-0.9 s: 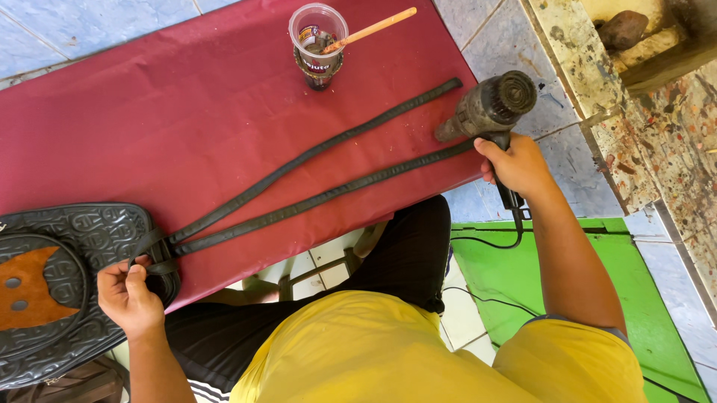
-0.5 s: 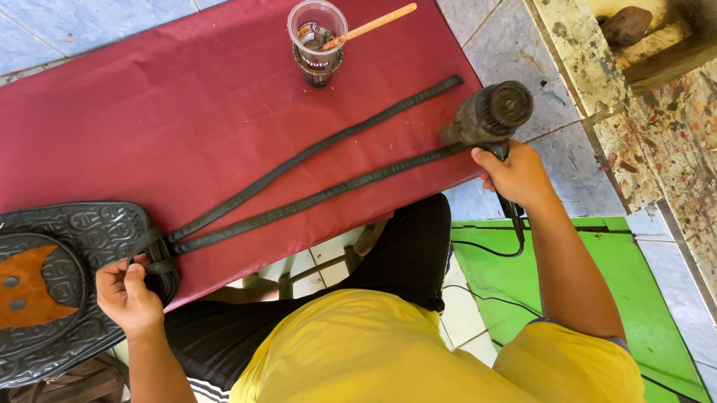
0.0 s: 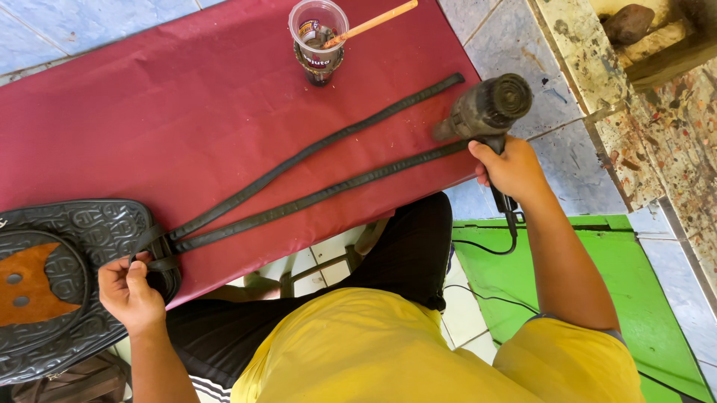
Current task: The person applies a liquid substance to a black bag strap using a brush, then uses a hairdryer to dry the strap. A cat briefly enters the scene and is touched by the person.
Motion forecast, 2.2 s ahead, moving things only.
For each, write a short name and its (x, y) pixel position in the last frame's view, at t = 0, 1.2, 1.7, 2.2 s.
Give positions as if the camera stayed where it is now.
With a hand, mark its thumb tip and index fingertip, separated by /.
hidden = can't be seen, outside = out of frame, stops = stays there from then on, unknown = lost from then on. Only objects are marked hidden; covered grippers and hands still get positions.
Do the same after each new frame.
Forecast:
black hairdryer: (487, 111) (472, 80) (469, 93) (489, 94)
right hand: (473, 144)/(480, 164) (462, 113)/(467, 129) (460, 125)/(468, 133) (476, 127)/(484, 139)

